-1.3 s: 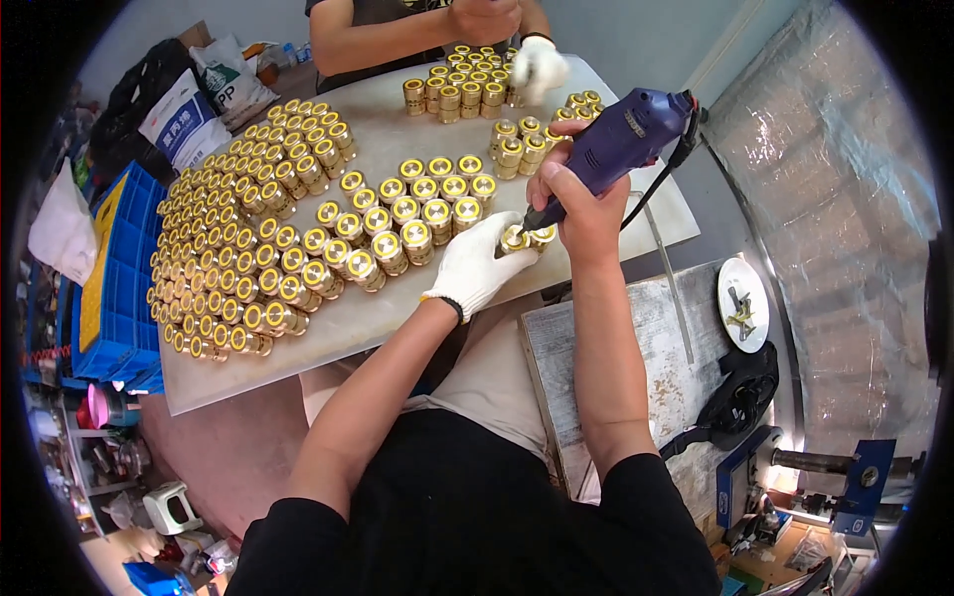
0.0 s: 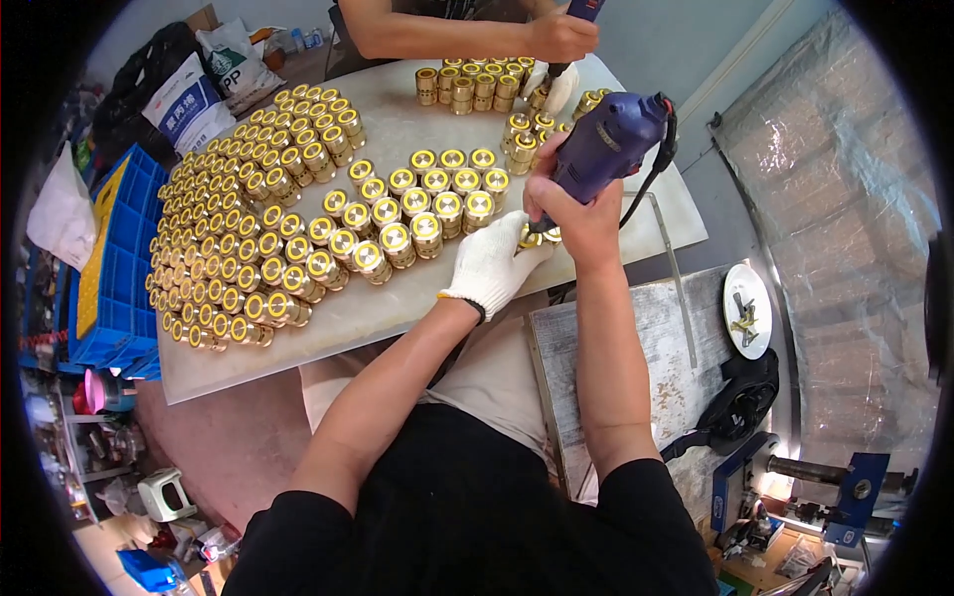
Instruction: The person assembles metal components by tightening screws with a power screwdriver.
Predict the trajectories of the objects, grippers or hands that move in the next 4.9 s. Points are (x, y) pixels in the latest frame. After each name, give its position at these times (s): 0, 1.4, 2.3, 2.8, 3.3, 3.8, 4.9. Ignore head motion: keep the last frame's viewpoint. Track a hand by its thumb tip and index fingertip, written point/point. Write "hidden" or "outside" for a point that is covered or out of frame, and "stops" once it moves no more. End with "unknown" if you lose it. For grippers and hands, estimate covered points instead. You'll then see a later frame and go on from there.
blue electric screwdriver: (604, 149) (785, 235) (803, 249) (794, 233) (749, 189) (694, 165) (657, 137)
brass cylindrical fitting: (531, 238) (490, 231) stops
brass cylindrical fitting: (553, 235) (509, 208) stops
brass cylindrical fitting: (520, 153) (520, 153) (520, 153) (515, 176) (553, 215) hidden hidden
brass cylindrical fitting: (546, 151) (546, 151) (546, 151) (534, 166) (572, 211) (584, 218) (581, 216)
left hand: (547, 248)/(525, 230) (561, 276)/(541, 225) (507, 152)/(521, 135) (507, 174)/(520, 164) (550, 194)/(566, 198) (590, 227)/(583, 198) (583, 225)/(574, 213)
right hand: (528, 176)/(541, 151) (783, 222)/(784, 175) (791, 229)/(794, 184) (783, 217)/(784, 178) (705, 164)/(714, 145) (650, 146)/(662, 134) (607, 139)/(622, 124)

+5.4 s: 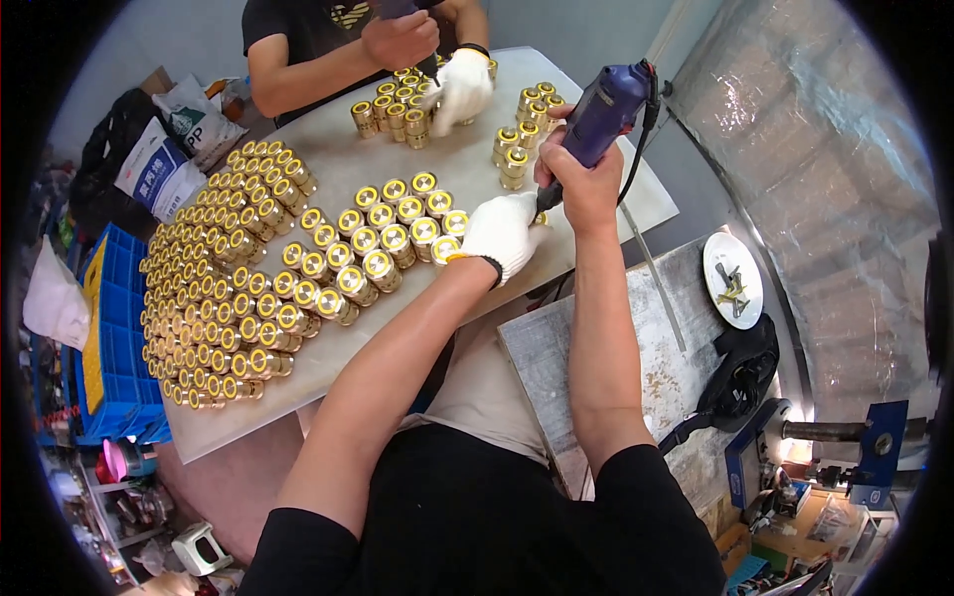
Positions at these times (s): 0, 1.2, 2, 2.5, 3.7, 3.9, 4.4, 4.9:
blue electric screwdriver: (595, 128) (573, 127) (554, 127) (582, 123) (783, 222) (770, 199) (643, 136) (630, 137)
brass cylindrical fitting: hidden (512, 231) (514, 232) (512, 231) (463, 193) stops
brass cylindrical fitting: (538, 219) (466, 168) stops
brass cylindrical fitting: (514, 167) hidden hidden hidden (517, 162) (523, 166) (543, 228) (541, 229)
left hand: (539, 226)/(532, 213) (520, 248)/(505, 226) (521, 248)/(500, 231) (520, 248)/(504, 216) (534, 172)/(493, 135) (531, 173)/(508, 147) (555, 237)/(536, 212) (560, 238)/(534, 204)
right hand: (543, 147)/(551, 117) (514, 153)/(517, 120) (500, 160)/(510, 134) (529, 144)/(540, 119) (770, 206)/(774, 160) (733, 181)/(739, 141) (589, 134)/(598, 113) (578, 136)/(589, 117)

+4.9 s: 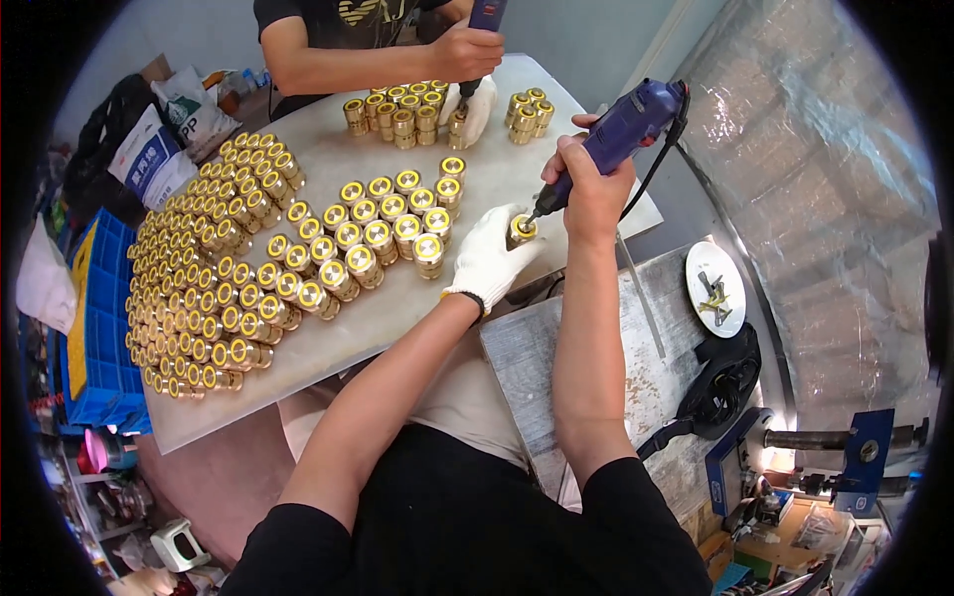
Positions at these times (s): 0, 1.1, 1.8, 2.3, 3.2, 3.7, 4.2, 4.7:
blue electric screwdriver: (614, 142) (584, 139) (722, 188) (761, 232) (784, 254) (769, 230) (672, 157) (633, 146)
brass cylindrical fitting: (522, 229) (523, 229) (501, 221) hidden hidden hidden (465, 205) (465, 205)
brass cylindrical fitting: hidden hidden hidden hidden (527, 115) (544, 131) (531, 223) (530, 220)
brass cylindrical fitting: hidden hidden hidden hidden (506, 136) (522, 155) hidden hidden
left hand: (542, 241)/(518, 207) (540, 238)/(520, 218) (510, 232)/(492, 203) (520, 203)/(511, 167) (526, 119)/(525, 100) (552, 145)/(546, 129) (531, 240)/(530, 215) (543, 234)/(530, 201)
right hand: (562, 139)/(574, 121) (533, 159)/(545, 143) (688, 165)/(697, 134) (761, 214)/(762, 178) (774, 234)/(779, 194) (754, 205)/(757, 176) (624, 144)/(635, 128) (586, 141)/(599, 127)

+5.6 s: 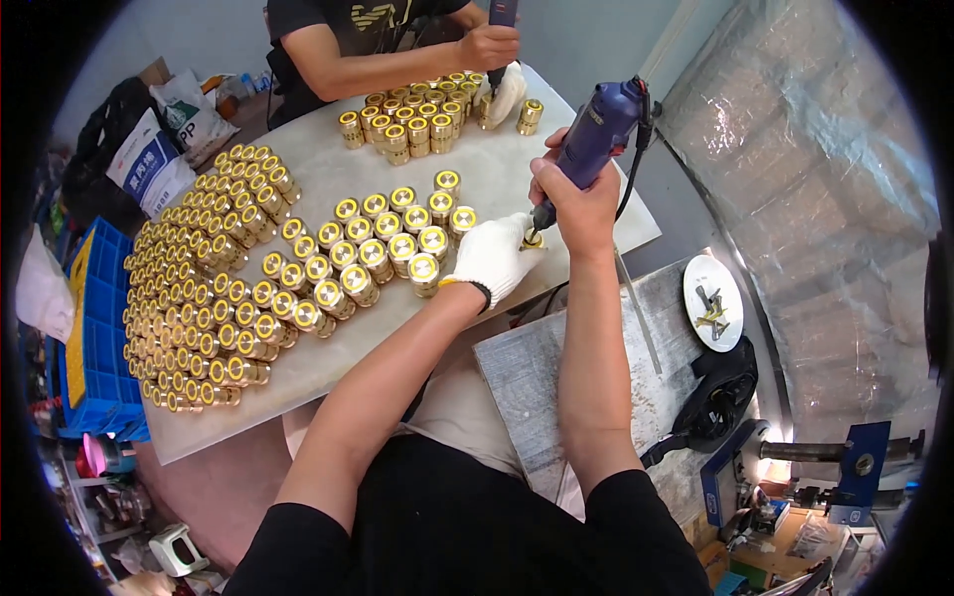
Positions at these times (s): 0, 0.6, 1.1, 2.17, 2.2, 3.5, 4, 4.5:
blue electric screwdriver: (592, 143) (591, 153) (617, 157) (575, 156) (572, 156) (611, 173) (661, 322) (628, 391)
brass cylindrical fitting: (532, 238) (535, 238) (532, 238) (532, 242) (532, 242) (532, 242) (530, 239) (456, 219)
brass cylindrical fitting: hidden hidden hidden (507, 249) (506, 249) (513, 247) (504, 254) (467, 249)
left hand: (543, 251)/(525, 233) (539, 249)/(533, 229) (540, 249)/(526, 227) (528, 260)/(507, 224) (529, 259)/(509, 226) (531, 261)/(509, 235) (578, 307)/(564, 247) (545, 247)/(496, 201)
right hand: (535, 164)/(550, 145) (539, 170)/(553, 152) (557, 166)/(570, 130) (528, 177)/(533, 144) (526, 177)/(532, 145) (569, 170)/(585, 142) (659, 321)/(674, 295) (636, 418)/(656, 379)

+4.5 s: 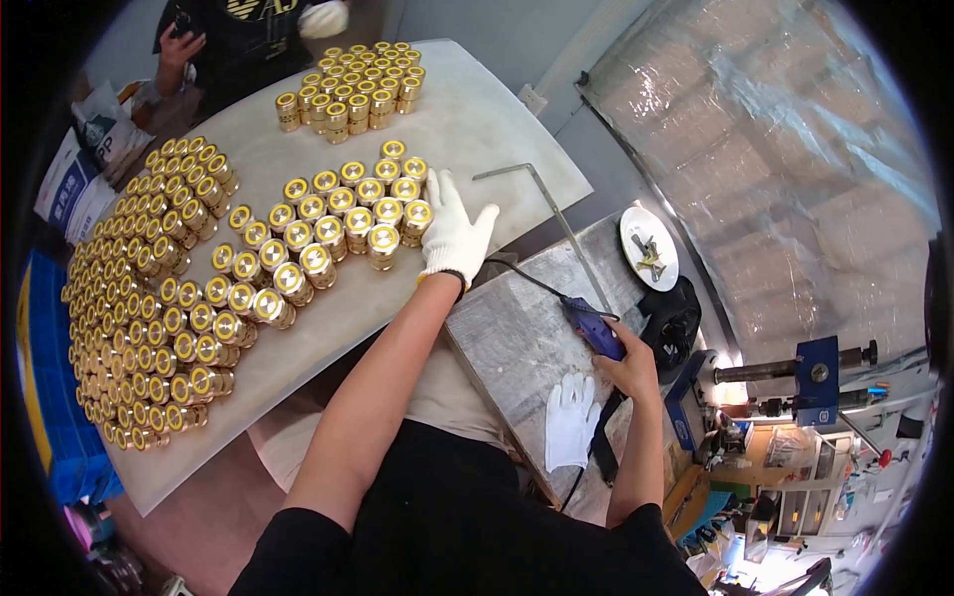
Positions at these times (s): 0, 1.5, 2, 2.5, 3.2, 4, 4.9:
blue electric screwdriver: (596, 331) (567, 329) stops
L-shaped metal rod: (563, 223) (541, 166) (440, 93) (424, 107) (414, 132) (491, 54) (301, 412)
cluster of brass fittings: (355, 89) (355, 89) (355, 89) (352, 91) (335, 113) stops
left hand: (493, 211)/(442, 171) (393, 361)/(393, 340) (347, 385)/(346, 357) (352, 390)/(349, 361) (350, 386)/(348, 356) (349, 380)/(345, 356) (312, 433)/(290, 412)
right hand: (598, 362)/(609, 324) (561, 222)/(564, 196) (446, 121)/(449, 102) (436, 141)/(434, 114) (435, 163)/(427, 138) (508, 149)/(518, 117) (431, 331)/(439, 319)

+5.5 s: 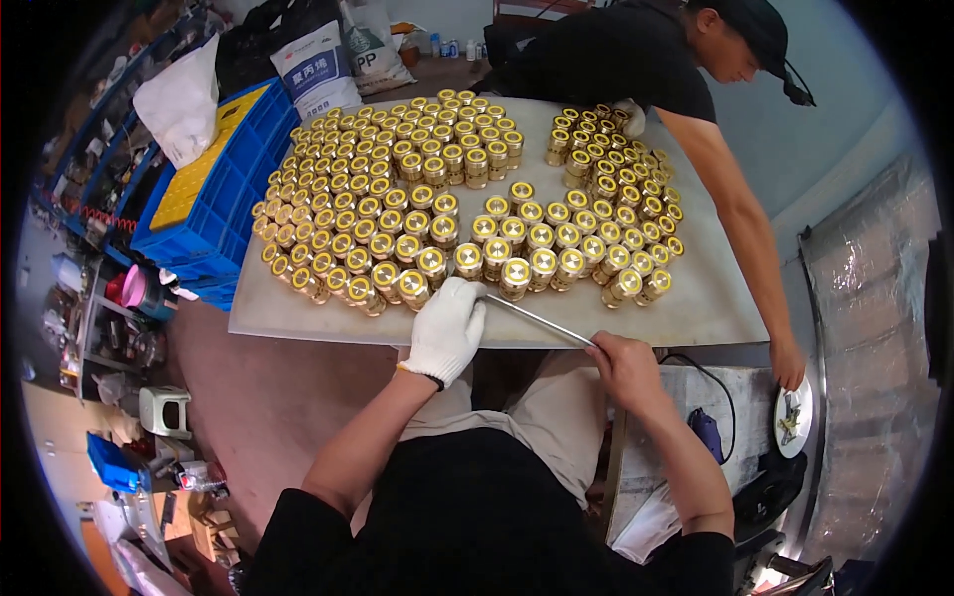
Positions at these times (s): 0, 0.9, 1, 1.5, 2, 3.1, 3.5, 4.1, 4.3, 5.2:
L-shaped metal rod: (534, 317) (581, 314) (584, 317) (570, 317) (576, 317) (716, 478) hidden hidden hidden hidden
black waist bag: (768, 492) (768, 492) (768, 492) (768, 492) (768, 492) (768, 492) (768, 492) (771, 500) (770, 502) (738, 526)
left hand: (482, 309)/(481, 296) (537, 222)/(506, 202) (536, 217)/(509, 200) (542, 184)/(532, 174) (522, 214)/(467, 191) (488, 340)/(501, 318) stops
right hand: (591, 350)/(599, 348) (649, 326)/(666, 326) (652, 326)/(669, 327) (648, 329)/(663, 327) (648, 334)/(663, 334) (725, 498)/(725, 501) (723, 508)/(725, 508) (722, 515)/(724, 517) (714, 531)/(718, 534) (694, 584)/(692, 595)

